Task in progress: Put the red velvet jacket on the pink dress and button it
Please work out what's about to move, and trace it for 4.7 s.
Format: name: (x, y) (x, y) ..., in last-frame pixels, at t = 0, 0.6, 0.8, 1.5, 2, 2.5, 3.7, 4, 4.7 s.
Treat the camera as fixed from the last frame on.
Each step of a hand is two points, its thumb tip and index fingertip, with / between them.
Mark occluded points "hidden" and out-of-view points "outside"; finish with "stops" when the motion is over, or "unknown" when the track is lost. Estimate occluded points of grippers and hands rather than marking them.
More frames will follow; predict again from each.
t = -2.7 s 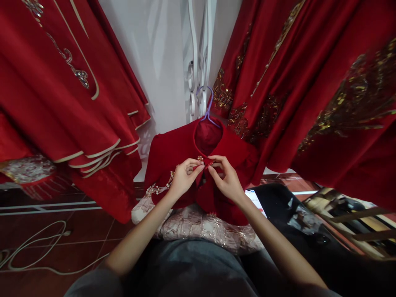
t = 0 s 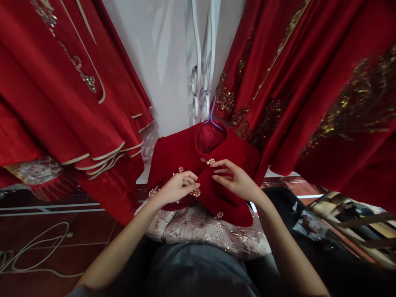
left hand: (202, 186)/(199, 184) (182, 173)/(182, 173) (184, 180)/(186, 176) (185, 178)/(188, 173) (184, 174)/(186, 170) (182, 180)/(187, 173) (181, 186)/(181, 180) (177, 203)/(179, 198) (184, 199)/(184, 199)
right hand: (215, 176)/(213, 168) (203, 185)/(201, 184) (200, 189)/(200, 184) (199, 193)/(199, 183) (198, 187)/(198, 186) (190, 180)/(193, 179) (197, 178)/(196, 176) (213, 199)/(212, 190) (189, 196)/(191, 192)

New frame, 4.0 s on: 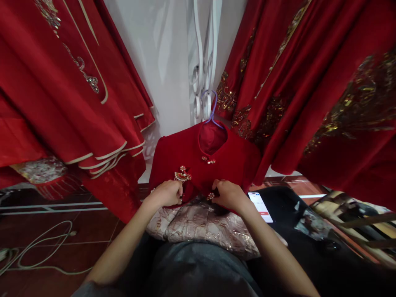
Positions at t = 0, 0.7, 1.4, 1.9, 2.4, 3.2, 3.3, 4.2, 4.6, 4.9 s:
left hand: (178, 202)/(180, 197) (185, 198)/(185, 198) (190, 201)/(186, 199) (184, 198)/(184, 199) (182, 198)/(181, 194) (190, 202)/(184, 197) (190, 201)/(186, 196) (183, 170)/(185, 171) stops
right hand: (214, 198)/(213, 190) (190, 195)/(192, 191) (194, 194)/(194, 192) (193, 195)/(192, 193) (202, 197)/(201, 188) (194, 199)/(194, 194) (195, 199)/(194, 194) (203, 200)/(204, 195) stops

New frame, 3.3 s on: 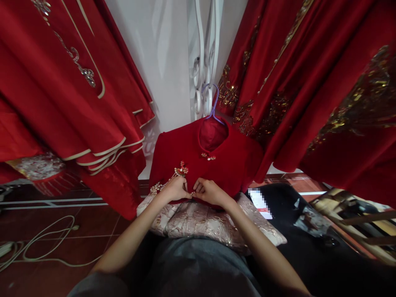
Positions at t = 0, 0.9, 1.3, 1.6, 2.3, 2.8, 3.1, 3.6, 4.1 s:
left hand: (190, 198)/(186, 193) (184, 167)/(185, 168) (183, 165)/(184, 167) (184, 166)/(185, 168) (205, 161)/(205, 156) (210, 158)/(213, 155) (211, 158)/(211, 156) (206, 153)/(210, 155) (208, 157)/(211, 159)
right hand: (195, 196)/(194, 191) (203, 197)/(204, 192) (203, 198)/(203, 193) (203, 198)/(203, 193) (216, 187)/(213, 181) stops

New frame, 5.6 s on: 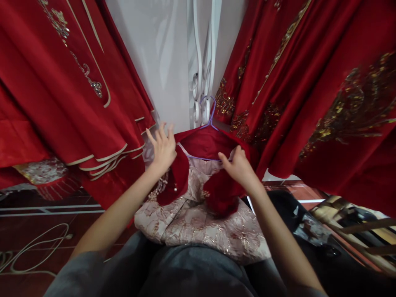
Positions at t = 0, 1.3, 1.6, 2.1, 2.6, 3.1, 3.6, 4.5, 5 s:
red velvet jacket: (207, 157) (184, 158) stops
pink brocade dress: (199, 216) (205, 208) (205, 211) (208, 214) (207, 213) (207, 214) (207, 216) (208, 214) (204, 208)
left hand: (170, 146)/(173, 126) (164, 144)/(167, 144) (158, 164)/(156, 168) (199, 175)/(198, 178) (200, 173)/(200, 175) (200, 179)/(198, 182) (202, 179)/(200, 182) (213, 180)/(210, 184) (158, 145)/(158, 146)
right hand: (219, 154)/(232, 147) (253, 152)/(250, 150) (261, 165)/(259, 166) (250, 164)/(248, 166) (256, 158)/(256, 159) (265, 158)/(264, 159) (278, 164)/(277, 165) (245, 141)/(245, 140) (245, 141)/(243, 142)

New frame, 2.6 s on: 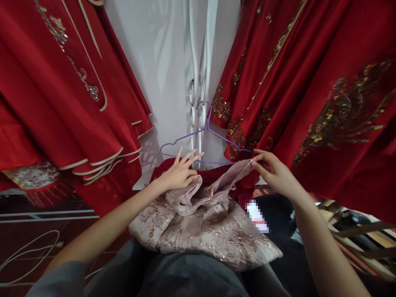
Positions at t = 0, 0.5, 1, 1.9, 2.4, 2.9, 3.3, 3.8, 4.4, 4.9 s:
left hand: (196, 177)/(196, 179) (195, 183)/(194, 186) (198, 183)/(196, 187) (209, 184)/(206, 189) (154, 149)/(154, 150) (151, 157)/(152, 158) (154, 150)/(156, 151) (146, 160)/(149, 162) (178, 150)/(177, 149) (161, 155)/(153, 148)
right hand: (251, 163)/(251, 164) (259, 162)/(259, 164) (273, 168)/(272, 169) (240, 146)/(240, 144) (240, 146)/(239, 147) (240, 146)/(239, 147) (240, 147)/(239, 148) (240, 147)/(239, 148) (238, 150)/(238, 147) (229, 147)/(229, 146)

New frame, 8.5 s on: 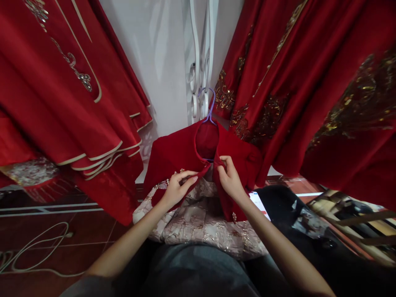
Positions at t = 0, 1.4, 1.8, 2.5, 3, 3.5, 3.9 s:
left hand: (197, 177)/(200, 176) (205, 159)/(204, 173) (196, 166)/(194, 161) (202, 169)/(202, 167) (203, 171)/(205, 166) (207, 169)/(207, 168) (206, 169)/(208, 166)
right hand: (219, 165)/(218, 162) (212, 175)/(216, 168) (220, 169)/(223, 162) (208, 168)/(210, 164) (210, 168)/(209, 160) stops

